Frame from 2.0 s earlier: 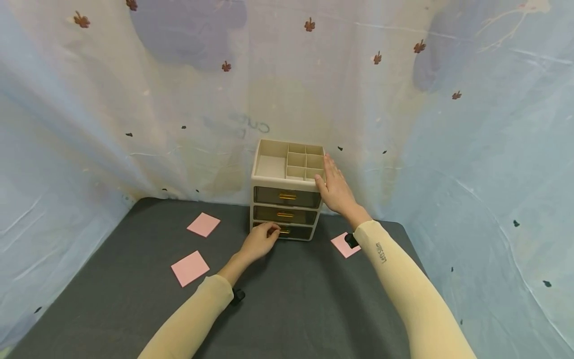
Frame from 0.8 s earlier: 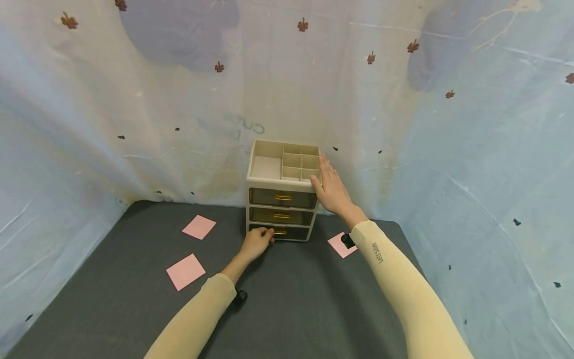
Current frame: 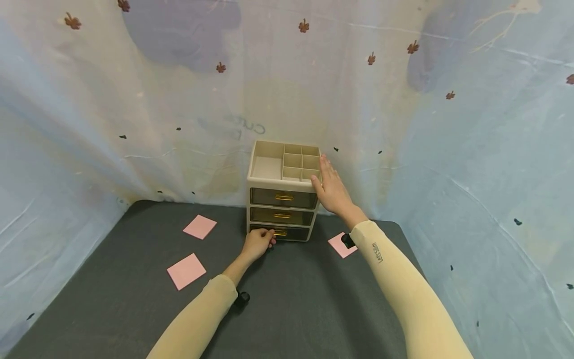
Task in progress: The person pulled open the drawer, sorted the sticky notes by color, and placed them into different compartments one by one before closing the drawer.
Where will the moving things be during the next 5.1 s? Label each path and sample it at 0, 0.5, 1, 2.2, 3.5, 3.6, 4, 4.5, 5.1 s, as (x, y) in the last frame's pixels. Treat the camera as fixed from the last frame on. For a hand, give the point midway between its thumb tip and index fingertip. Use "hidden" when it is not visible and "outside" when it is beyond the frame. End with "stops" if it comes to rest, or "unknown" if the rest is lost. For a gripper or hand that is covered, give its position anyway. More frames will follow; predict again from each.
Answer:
translucent gray drawer with gold handle: (280, 232) (279, 236) (279, 240) (278, 254) stops
left hand: (270, 235) (270, 239) (269, 244) (268, 264) (266, 272) (265, 272) (261, 266) (238, 249) (211, 248)

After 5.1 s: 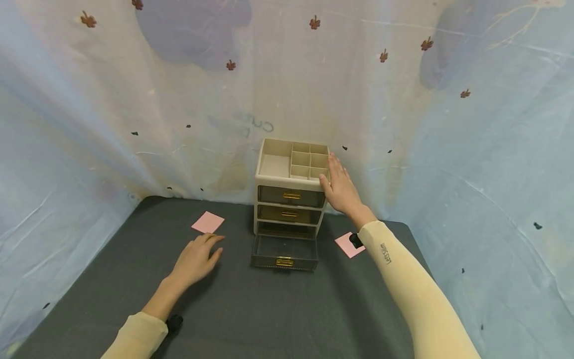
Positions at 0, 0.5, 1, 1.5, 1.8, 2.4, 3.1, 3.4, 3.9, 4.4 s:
pink sticky note pad: (194, 267) (194, 267) (196, 266) (196, 267) (196, 267) (196, 265) (199, 262) (205, 257) (221, 249) (236, 247)
left hand: (219, 245) (200, 252) (196, 261) (196, 261) (195, 259) (195, 252) (198, 245) (202, 239) (213, 232) (227, 230)

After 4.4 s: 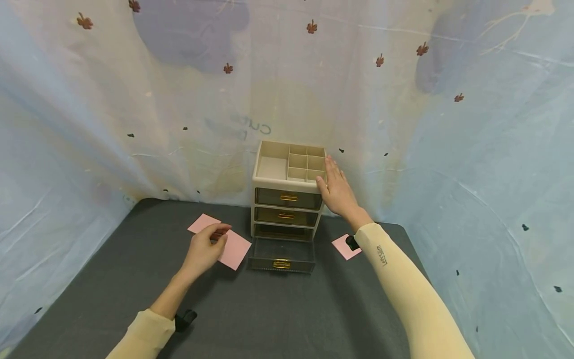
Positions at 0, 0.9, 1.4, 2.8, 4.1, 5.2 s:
pink sticky note pad: (233, 249) (262, 244) (276, 242) (299, 251) (297, 255) (297, 256)
left hand: (224, 233) (251, 228) (263, 228) (286, 241) (286, 248) (286, 248)

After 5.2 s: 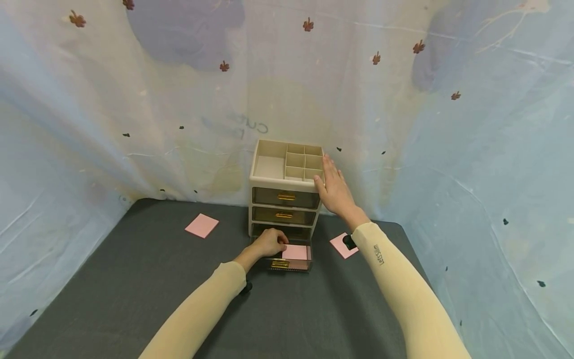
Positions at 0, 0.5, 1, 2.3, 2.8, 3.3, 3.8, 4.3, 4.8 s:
left hand: (283, 248) (286, 241) (285, 232) (233, 216) (209, 216) (192, 218) (187, 223) (191, 227) (190, 227)

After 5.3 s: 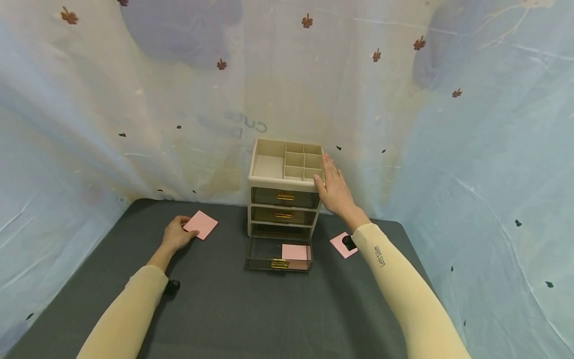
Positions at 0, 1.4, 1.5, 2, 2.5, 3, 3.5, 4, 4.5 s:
pink sticky note pad: (201, 224) (209, 221) (210, 220) (218, 219) (237, 225) (254, 234) (264, 242) (271, 248) (270, 251)
left hand: (187, 225) (189, 215) (190, 215) (199, 214) (220, 218) (240, 225) (254, 230) (263, 236) (264, 241)

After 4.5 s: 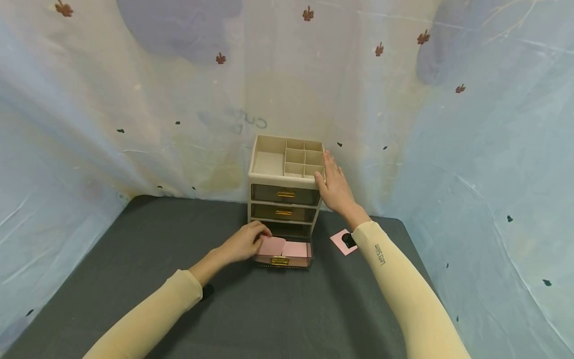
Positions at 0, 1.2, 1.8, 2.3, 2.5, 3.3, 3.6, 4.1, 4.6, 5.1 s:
left hand: (264, 239) (264, 245) (264, 248) (264, 247) (266, 243) (257, 201) (250, 181) (251, 167) (256, 163) (257, 164)

